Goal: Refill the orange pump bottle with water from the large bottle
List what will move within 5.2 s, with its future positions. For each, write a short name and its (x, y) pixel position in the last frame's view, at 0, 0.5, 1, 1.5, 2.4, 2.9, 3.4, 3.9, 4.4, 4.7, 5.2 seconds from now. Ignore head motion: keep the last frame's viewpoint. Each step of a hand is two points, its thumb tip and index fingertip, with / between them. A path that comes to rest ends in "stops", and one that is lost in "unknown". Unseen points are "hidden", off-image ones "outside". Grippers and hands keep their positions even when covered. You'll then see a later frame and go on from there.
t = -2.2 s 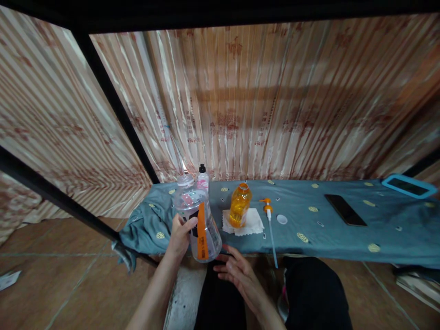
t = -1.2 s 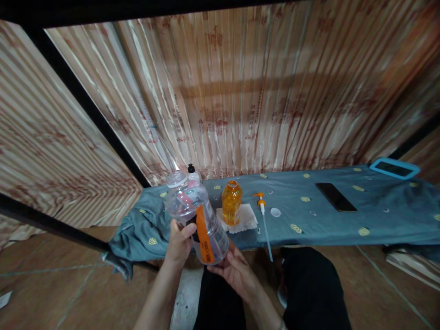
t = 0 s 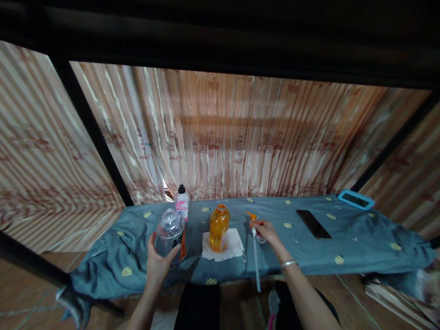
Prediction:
orange pump head with tube: (254, 228) (278, 187) (263, 165) (221, 200) stops
left hand: (177, 243)/(155, 232) (206, 251)/(194, 233) (228, 222)/(218, 206) stops
right hand: (250, 222)/(252, 227) (280, 183)/(280, 184) (261, 165)/(265, 163) (218, 211)/(220, 206) (219, 216)/(218, 207) (218, 213)/(219, 206) (217, 213)/(220, 206) (215, 213)/(220, 205) (215, 216)/(220, 206) (217, 212)/(221, 206) (216, 212)/(220, 207)

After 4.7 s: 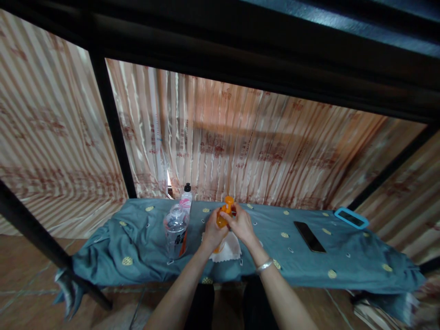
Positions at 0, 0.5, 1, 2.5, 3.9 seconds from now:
white tissue: (227, 248) (227, 248) (227, 248) (227, 248) (230, 220)

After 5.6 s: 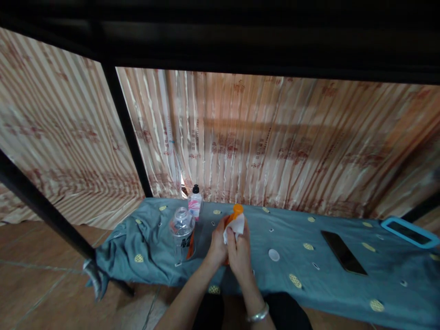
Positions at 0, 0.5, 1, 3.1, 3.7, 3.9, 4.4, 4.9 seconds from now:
white tissue: hidden (240, 228) (238, 227) (242, 224) (247, 236) (249, 240) (249, 223) (244, 245)
left hand: (237, 233)/(234, 218) (243, 240)/(236, 217) (234, 229)/(235, 220) (239, 234)/(235, 217) (239, 238)/(233, 217) (240, 237)/(232, 217) (239, 241)/(233, 218) (238, 237)/(232, 216)

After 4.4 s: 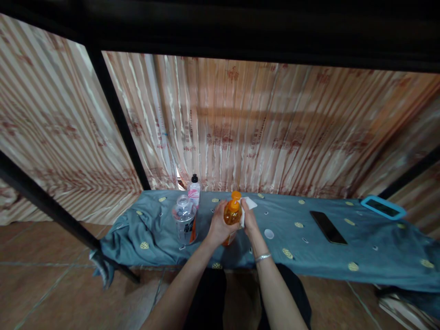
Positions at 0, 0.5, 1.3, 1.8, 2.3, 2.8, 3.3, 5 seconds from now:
orange pump head with tube: (236, 197) (234, 195) (233, 195) (233, 194) (234, 194) (232, 196) (231, 194) (225, 191)
white tissue: (246, 208) (242, 228) (242, 226) (238, 227) (246, 215) (244, 213) (243, 211) (240, 216)
left hand: (237, 224)/(231, 204) (236, 220)/(230, 203) (231, 215)/(224, 200) (236, 214)/(230, 200) (231, 219)/(222, 201) (231, 219)/(226, 204) (228, 213)/(221, 205) (232, 219)/(223, 208)
right hand: (242, 199)/(234, 201) (239, 219)/(232, 218) (240, 215)/(231, 216) (231, 223)/(231, 216) (243, 211)/(237, 204) unknown

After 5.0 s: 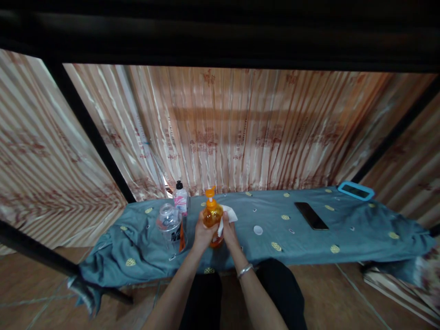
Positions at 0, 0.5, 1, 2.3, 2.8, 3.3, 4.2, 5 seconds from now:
orange plastic bottle: (213, 222) (209, 222) (210, 221) (230, 202) (247, 196) stops
orange pump head with tube: (210, 195) (198, 193) (204, 192) (232, 180) (253, 174) stops
white tissue: (227, 217) (230, 233) (228, 247) (230, 237) (230, 237) (229, 236) (221, 242) (225, 242)
left hand: (219, 222)/(210, 212) (214, 218)/(204, 209) (214, 217)/(204, 208) (235, 206)/(228, 192) (223, 235)/(214, 223) (218, 237)/(213, 226) (203, 238)/(199, 226) (213, 249)/(217, 234)
right hand: (224, 211)/(218, 211) (228, 224)/(220, 224) (226, 234)/(223, 234) (225, 210)/(230, 204) (240, 201)/(251, 196) (243, 204)/(254, 197) (222, 229)/(227, 231) (177, 200)/(183, 187)

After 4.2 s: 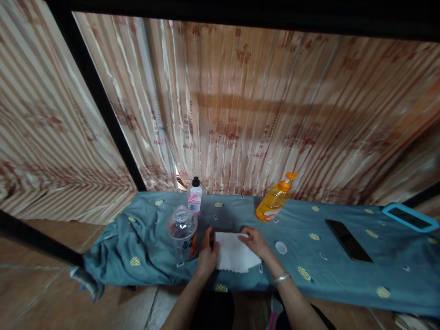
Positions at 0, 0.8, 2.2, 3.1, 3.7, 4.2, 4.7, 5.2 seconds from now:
small pink-labelled bottle with black cap: (195, 196) (196, 198) (235, 233) stops
left hand: (215, 243)/(212, 228) (226, 258)/(231, 242) (245, 236)/(236, 218) unknown
right hand: (237, 236)/(242, 240) (191, 197)/(199, 183) (228, 219)/(232, 218) (231, 225)/(238, 219) (231, 224)/(237, 218) stops

